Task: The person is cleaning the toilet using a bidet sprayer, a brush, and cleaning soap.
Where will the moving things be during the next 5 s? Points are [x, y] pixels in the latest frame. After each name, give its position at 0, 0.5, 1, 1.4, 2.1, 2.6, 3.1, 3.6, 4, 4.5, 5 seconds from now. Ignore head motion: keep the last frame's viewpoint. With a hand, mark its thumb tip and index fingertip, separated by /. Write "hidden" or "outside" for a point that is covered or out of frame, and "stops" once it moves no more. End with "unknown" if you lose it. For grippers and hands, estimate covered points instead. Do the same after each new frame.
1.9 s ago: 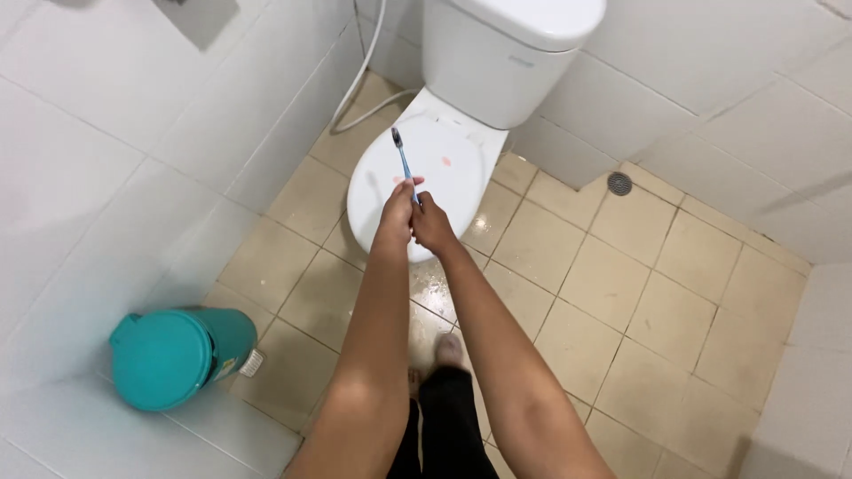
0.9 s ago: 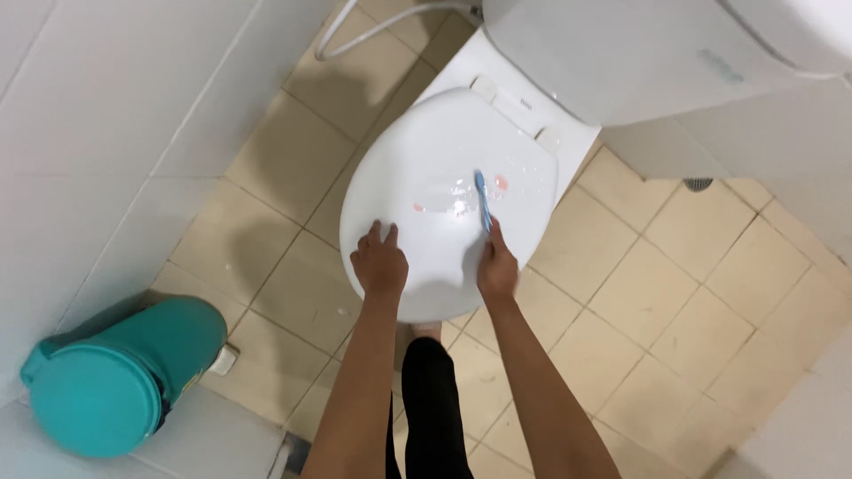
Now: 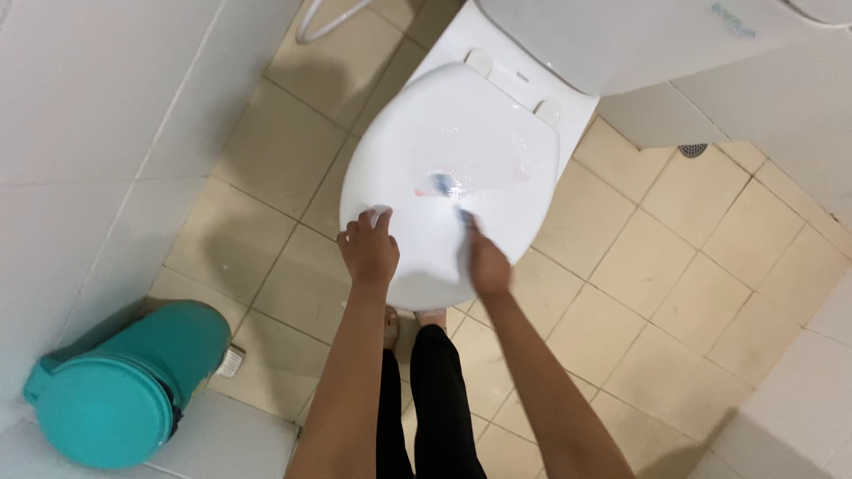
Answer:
blue toothbrush: [455, 204] [522, 191] [493, 170] [476, 171] [528, 179] [514, 180] [486, 147] [517, 123] [528, 126] [510, 99] [557, 163]
left hand: [385, 239]/[387, 213] [386, 230]/[386, 195] [412, 206]/[424, 168] [407, 200]/[419, 158] [419, 191]/[436, 151] [426, 147]/[450, 109] [426, 115]/[456, 82] [439, 113]/[471, 88] [438, 114]/[469, 88] [443, 118]/[474, 92] [455, 128]/[489, 105]
right hand: [480, 236]/[478, 208] [501, 226]/[506, 207] [482, 216]/[485, 202] [474, 216]/[484, 190] [507, 211]/[518, 191] [493, 207]/[505, 195] [479, 182]/[493, 173] [541, 152]/[543, 151] [556, 134]/[549, 143] [535, 120]/[530, 131] [578, 177]/[571, 186]

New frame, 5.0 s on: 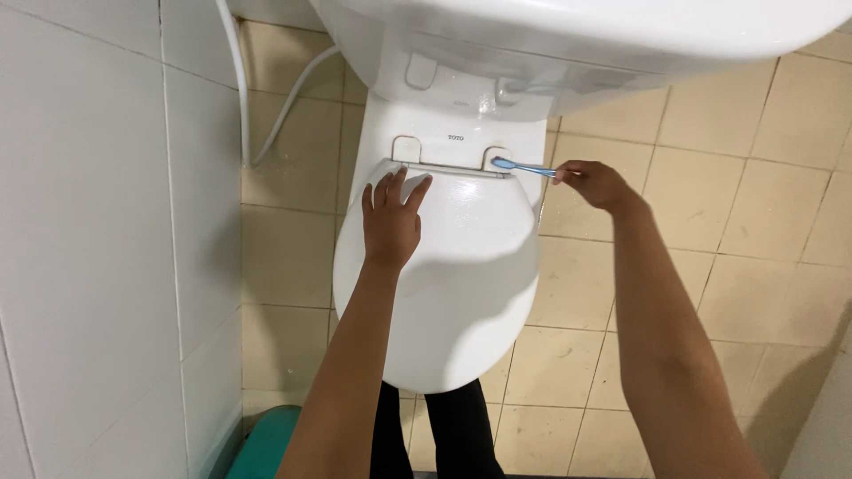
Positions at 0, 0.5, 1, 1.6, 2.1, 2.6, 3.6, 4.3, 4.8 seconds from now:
blue toothbrush: [526, 168] [496, 164] [469, 139] [525, 191] [528, 169] [522, 164] [488, 171] [428, 118] [408, 157]
left hand: [410, 212]/[426, 178] [416, 211]/[434, 177] [411, 211]/[428, 172] [411, 211]/[430, 174] [441, 208]/[463, 172] [455, 208]/[474, 173] [425, 204]/[438, 169] [353, 205]/[358, 165] [353, 204]/[360, 165]
right hand: [553, 172]/[552, 181] [533, 164]/[534, 174] [504, 158]/[508, 163] [547, 213]/[546, 221] [550, 169]/[563, 190] [544, 172]/[554, 192] [522, 168]/[533, 183] [453, 135]/[468, 149] [435, 159]/[458, 154]

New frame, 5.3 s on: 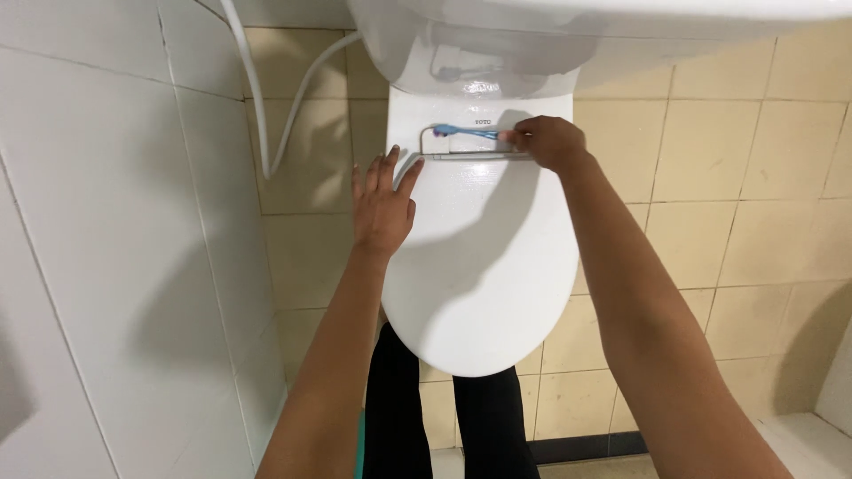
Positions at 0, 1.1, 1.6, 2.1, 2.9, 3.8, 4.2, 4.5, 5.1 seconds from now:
blue toothbrush: [469, 132] [519, 106] [548, 157] [540, 163] [568, 117] [567, 123] [521, 111] [468, 159] [520, 136]
left hand: [406, 200]/[417, 160] [469, 191]/[482, 153] [468, 205]/[475, 161] [469, 205]/[477, 163] [469, 204]/[474, 159] [459, 208]/[457, 163] [443, 216]/[440, 172] [443, 227]/[442, 185] [421, 244]/[420, 207]
right hand: [499, 135]/[514, 142] [548, 115]/[574, 128] [570, 173]/[574, 195] [563, 175]/[569, 198] [584, 149]/[582, 157] [586, 146]/[588, 166] [550, 120]/[569, 135] [513, 186]/[511, 195] [533, 168]/[532, 180]

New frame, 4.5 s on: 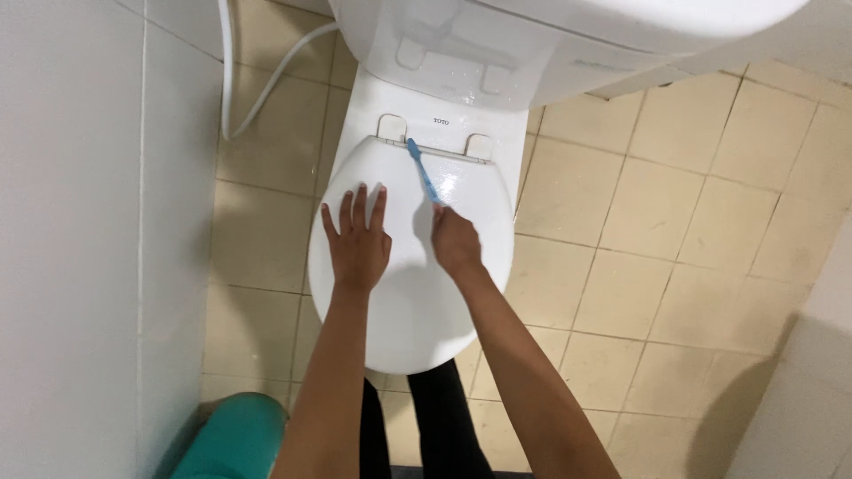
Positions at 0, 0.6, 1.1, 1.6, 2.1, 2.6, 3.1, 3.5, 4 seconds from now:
blue toothbrush: [423, 173] [471, 159] [481, 197] [494, 236] [490, 236] [482, 205] [414, 206] [474, 241] [448, 232]
left hand: [381, 229]/[382, 187] [357, 242]/[360, 205] [350, 245]/[352, 202] [347, 253]/[357, 214] [344, 254]/[354, 217] [350, 257]/[356, 218] [347, 257]/[345, 216] [342, 258]/[341, 217] [335, 256]/[335, 216]
right hand: [461, 205]/[460, 214] [479, 191]/[479, 203] [473, 235]/[464, 245] [480, 267]/[471, 273] [467, 275]/[456, 280] [469, 248]/[460, 257] [425, 250]/[422, 263] [459, 282]/[454, 284] [439, 273]/[438, 276]

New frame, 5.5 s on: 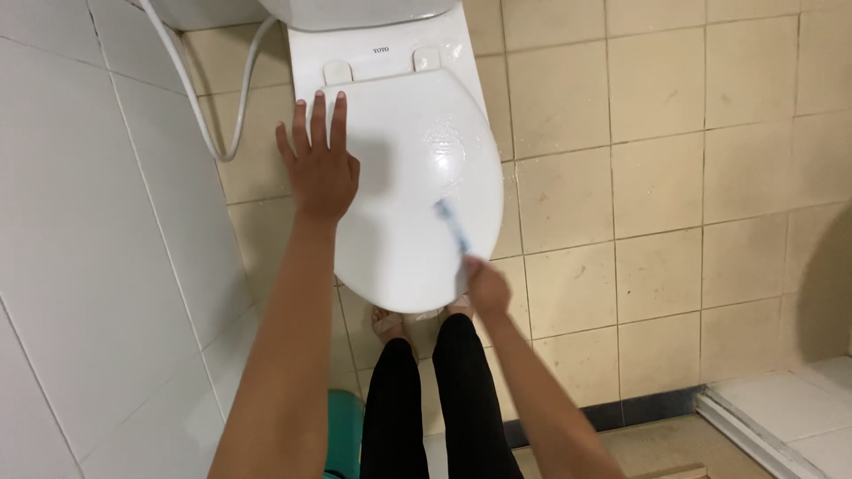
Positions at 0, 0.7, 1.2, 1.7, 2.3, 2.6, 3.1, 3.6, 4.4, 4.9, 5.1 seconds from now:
blue toothbrush: [454, 228] [452, 190] [449, 202] [460, 219] [434, 192] [390, 226] [443, 201] [396, 188] [355, 125] [425, 183] [456, 246]
left hand: [341, 156]/[340, 97] [396, 263]/[376, 232] [421, 292]/[391, 272] [422, 290]/[389, 275] [419, 297]/[382, 284] [411, 302]/[371, 288] [406, 306]/[368, 292] [405, 302]/[368, 289] [402, 303]/[365, 291] [401, 297]/[365, 283] [407, 293]/[373, 276]
right hand: [464, 251]/[466, 262] [475, 217]/[479, 226] [484, 224]/[483, 228] [497, 230]/[498, 233] [465, 186]/[479, 183] [414, 188]/[429, 178] [474, 168]/[487, 164] [432, 198]/[451, 200] [397, 142]/[417, 147] [466, 208]/[474, 205] [490, 244]/[496, 244]

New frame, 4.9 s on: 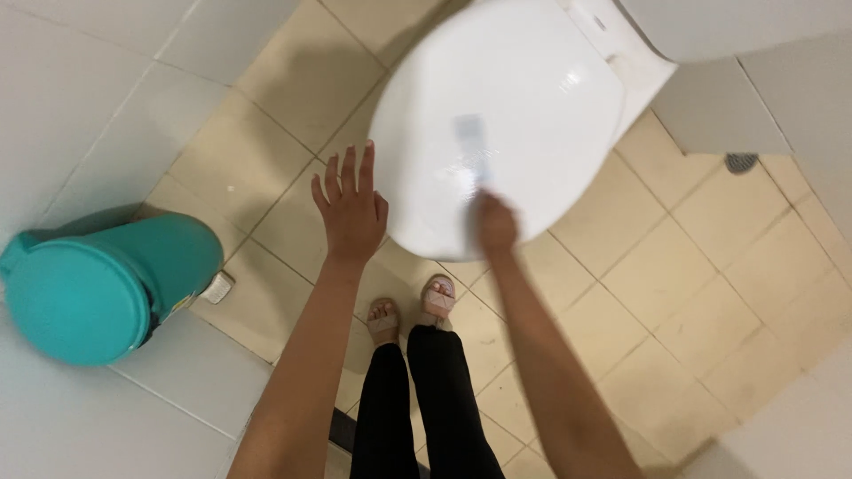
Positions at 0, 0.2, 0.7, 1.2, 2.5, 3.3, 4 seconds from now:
blue toothbrush: [474, 153] [441, 220] [473, 232] [516, 219] [476, 228] [496, 224] [542, 240]
left hand: [373, 195]/[367, 146] [381, 198]/[380, 148] [392, 199]/[405, 152] [390, 205]/[405, 160] [389, 203]/[392, 151] [412, 232]/[410, 183] [436, 299]/[410, 270]
right hand: [479, 205]/[483, 211] [466, 247]/[466, 254] [488, 257]/[489, 266] [501, 259]/[495, 274] [484, 251]/[489, 267] [506, 252]/[503, 266] [555, 269]/[544, 272]

